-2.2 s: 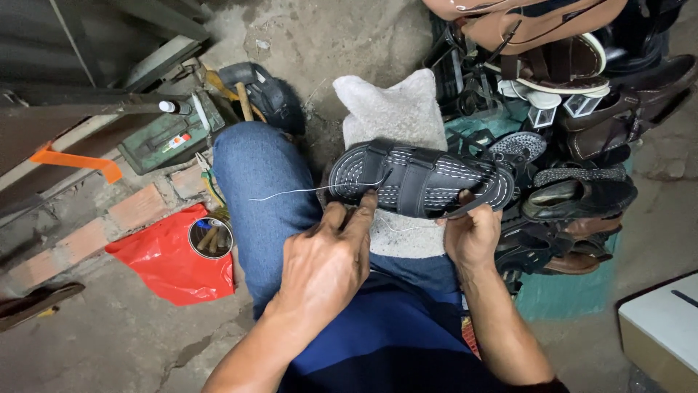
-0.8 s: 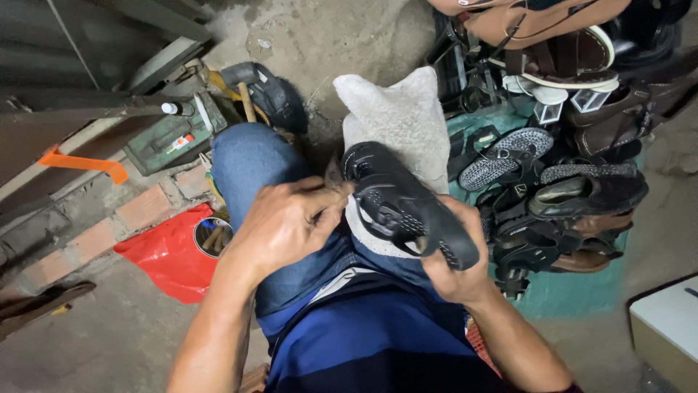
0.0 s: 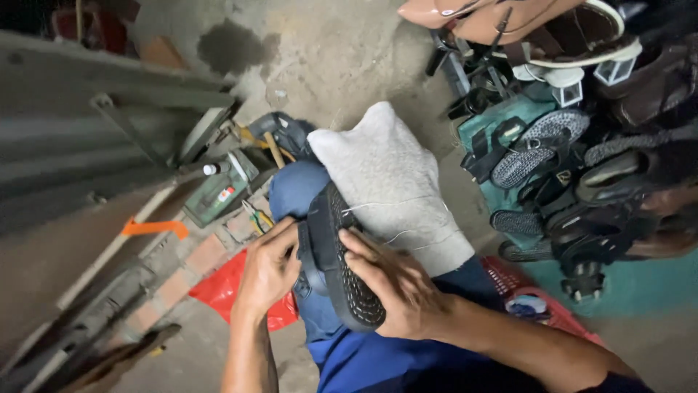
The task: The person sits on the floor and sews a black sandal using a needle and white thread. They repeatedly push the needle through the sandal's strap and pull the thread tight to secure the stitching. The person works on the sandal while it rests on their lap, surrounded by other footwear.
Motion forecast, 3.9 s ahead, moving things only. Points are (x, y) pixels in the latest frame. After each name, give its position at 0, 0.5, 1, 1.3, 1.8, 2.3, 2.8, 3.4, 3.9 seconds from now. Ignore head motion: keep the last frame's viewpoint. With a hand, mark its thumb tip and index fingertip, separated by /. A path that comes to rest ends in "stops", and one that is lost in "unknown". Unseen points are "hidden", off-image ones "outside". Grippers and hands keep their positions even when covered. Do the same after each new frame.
black sandal with white stitching: (340, 257) (333, 259) (340, 256) (343, 247) (324, 258) (353, 247) (390, 211) (390, 219) (387, 221)
wooden-handled stitching awl: hidden hidden hidden hidden (266, 256) (299, 256) (302, 253) (324, 252) (336, 237)
white thread: (387, 203) (379, 204) (361, 211) (360, 212) (346, 222) (317, 224) (332, 215) (342, 217) (355, 219)
left hand: (304, 237)/(309, 243) (309, 239)/(315, 239) (325, 229)/(319, 242) (323, 226)/(316, 235) (284, 256)/(274, 268) (331, 254)/(307, 251) (322, 240)/(316, 236) (342, 241)/(335, 250) (335, 232)/(341, 220)
right hand: (347, 297)/(348, 255) (390, 233)/(399, 223) (369, 224)/(359, 221) (375, 220)/(354, 192) (371, 226)/(361, 216) (409, 315)/(398, 277) (431, 215)/(411, 183) (423, 218)/(410, 219) (412, 224)/(405, 218)

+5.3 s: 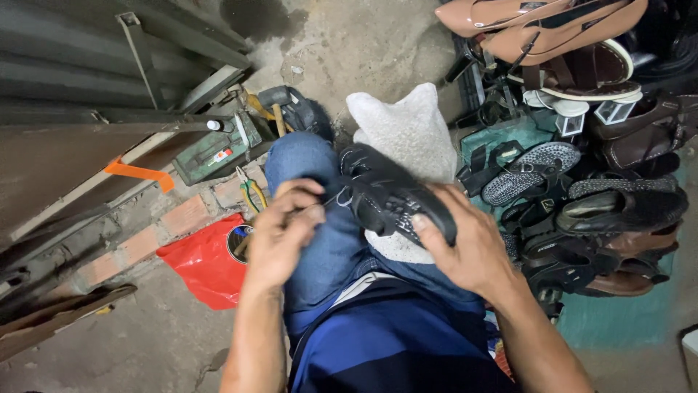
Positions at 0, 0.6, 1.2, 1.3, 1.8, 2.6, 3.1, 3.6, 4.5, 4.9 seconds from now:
black sandal with white stitching: (396, 196) (344, 221) (425, 184) (426, 184) (424, 181) (395, 206) (346, 219) (347, 231) (346, 232) (335, 233)
wooden-handled stitching awl: (318, 209) (331, 214) (345, 220) (368, 209) (388, 185) hidden hidden hidden hidden (270, 243)
white thread: (341, 198) (399, 187) (323, 202) (323, 202) (323, 202) (323, 202) (391, 203) (393, 206) (375, 201) (362, 208)
left hand: (318, 208)/(320, 217) (265, 208)/(269, 219) (344, 244)/(354, 223) (361, 236)/(373, 218) (371, 225)/(388, 196) (335, 216)/(350, 211) (309, 228)/(310, 225) (331, 234)/(328, 215) (322, 234)/(309, 213) (285, 254)/(270, 239)
right hand: (415, 220)/(415, 207) (493, 199)/(498, 203) (465, 197)/(462, 203) (469, 198)/(465, 204) (474, 192)/(468, 199) (413, 233)/(423, 203) (374, 273)/(376, 213) (395, 222)/(389, 221) (388, 211)/(374, 206) (384, 224)/(374, 217)

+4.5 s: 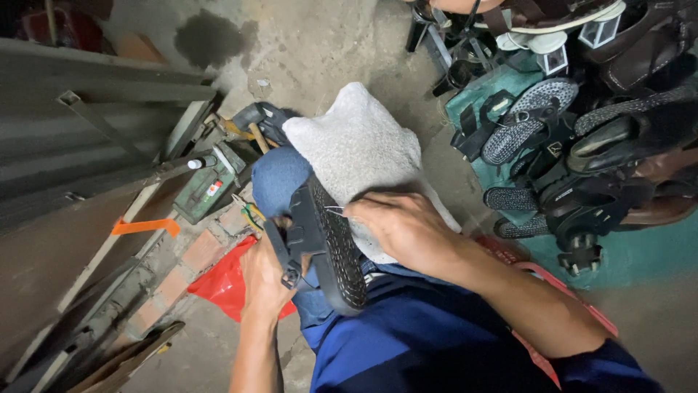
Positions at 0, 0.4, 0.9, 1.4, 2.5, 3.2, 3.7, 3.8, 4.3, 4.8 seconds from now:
black sandal with white stitching: (325, 245) (317, 246) (306, 244) (357, 204) (363, 203) (318, 237) (371, 191) (384, 179) stops
wooden-handled stitching awl: hidden (262, 270) (274, 261) (305, 234) (297, 234) (288, 249) (281, 260) (307, 239) (347, 200) (345, 200)
white thread: (336, 211) (334, 216) (278, 221) (292, 234) (300, 214) (387, 196) (250, 247) stops
left hand: (307, 249)/(289, 233) (279, 277)/(262, 265) (304, 273)/(286, 258) (316, 234)/(311, 219) (315, 226)/(312, 225) (260, 255)/(270, 267) (288, 280)/(278, 246) (307, 273)/(303, 246) (340, 241)/(349, 215) (339, 244)/(350, 213)
right hand: (355, 215)/(340, 214) (355, 229)/(344, 224) (329, 292)/(327, 218) (395, 204)/(368, 167) (396, 195)/(380, 176) (549, 101)/(535, 113) (400, 202)/(404, 213) (431, 175)/(427, 185) (449, 153)/(449, 187) (453, 154)/(453, 178)

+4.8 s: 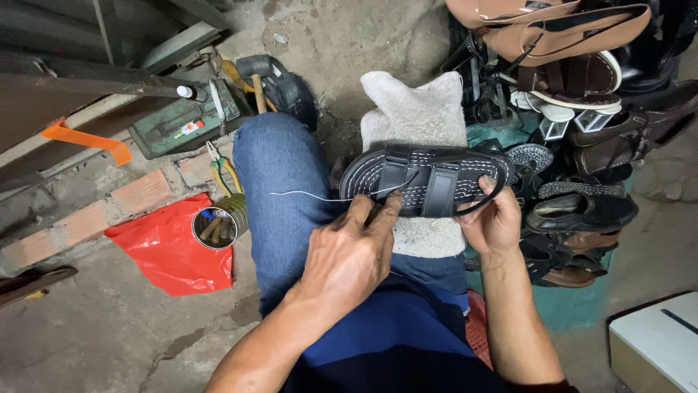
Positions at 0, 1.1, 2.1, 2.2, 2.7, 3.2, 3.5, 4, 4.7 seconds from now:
black sandal with white stitching: (428, 181) (379, 206) (346, 216) (345, 216) (351, 222) (391, 203) (404, 197) (410, 195) (415, 191)
wooden-handled stitching awl: (402, 188) hidden hidden hidden (268, 231) (282, 227) (306, 219) (319, 213) (362, 192)
white thread: (333, 199) (333, 199) (388, 192) (388, 198) (360, 221) (321, 205) (341, 194) (350, 197) (383, 194)
left hand: (381, 230)/(402, 202) (326, 205)/(320, 214) (334, 207)/(320, 208) (332, 211)/(313, 213) (303, 237)/(270, 226) (321, 237)/(295, 226) (332, 215)/(331, 199) (340, 206)/(345, 207) (357, 200)/(368, 194)
right hand: (482, 180)/(475, 201) (395, 253)/(407, 200) (382, 201)/(369, 178) (384, 207)/(370, 177) (401, 233)/(389, 233) (415, 231)/(411, 177) (441, 211)/(425, 166) (451, 203)/(428, 169) (461, 202)/(438, 167)

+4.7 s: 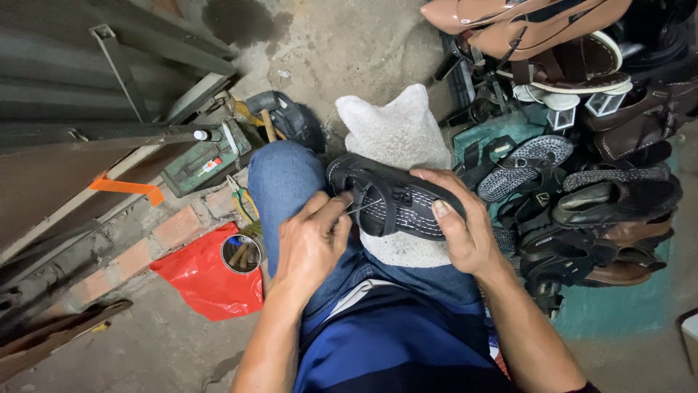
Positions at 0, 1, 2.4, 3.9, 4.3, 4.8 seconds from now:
black sandal with white stitching: (395, 198) (330, 234) (397, 193) (394, 196) (379, 208) (354, 213)
wooden-handled stitching awl: (349, 204) (253, 267) (368, 211) (357, 202) hidden hidden
white thread: (365, 203) (393, 205) (303, 215) stops
left hand: (345, 212)/(355, 206) (282, 253)/(273, 273) (355, 252)/(371, 229) (340, 237)/(359, 219) (318, 226)/(331, 230) (329, 217)/(316, 224)
right hand: (439, 203)/(416, 172) (494, 187)/(493, 205) (447, 205)/(445, 218) (425, 219)/(428, 237) (394, 238)/(390, 206) (366, 268)/(375, 204)

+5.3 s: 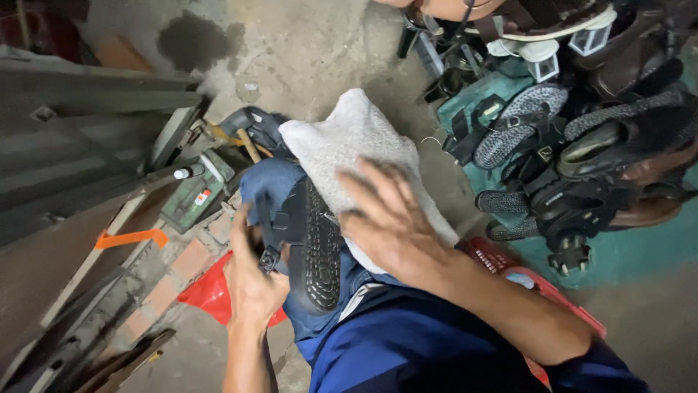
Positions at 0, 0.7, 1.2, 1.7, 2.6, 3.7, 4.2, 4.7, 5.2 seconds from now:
black sandal with white stitching: (309, 242) (313, 246) (309, 248) (312, 251) (340, 221) (319, 242) (324, 245) (364, 204) (355, 212)
wooden-handled stitching awl: hidden hidden (247, 295) (255, 302) (295, 272) hidden (226, 310) (327, 269) (322, 243)
white thread: (333, 217) (328, 224) (325, 228) (223, 311) (261, 291) (243, 337) (173, 354) stops
left hand: (287, 246)/(245, 209) (290, 250)/(258, 198) (272, 284)/(221, 255) (270, 284)/(277, 278) (305, 255)/(309, 282) (297, 308)/(283, 342) (245, 300)/(238, 289) (321, 304)/(321, 274) (321, 280)/(330, 256)
right hand: (347, 234)/(343, 217) (348, 233)/(319, 201) (345, 235)/(331, 215) (355, 317)/(339, 294) (361, 278)/(377, 250) (384, 264)/(408, 258) (361, 311)/(368, 230) (397, 218)/(405, 244) (387, 220)/(401, 249)

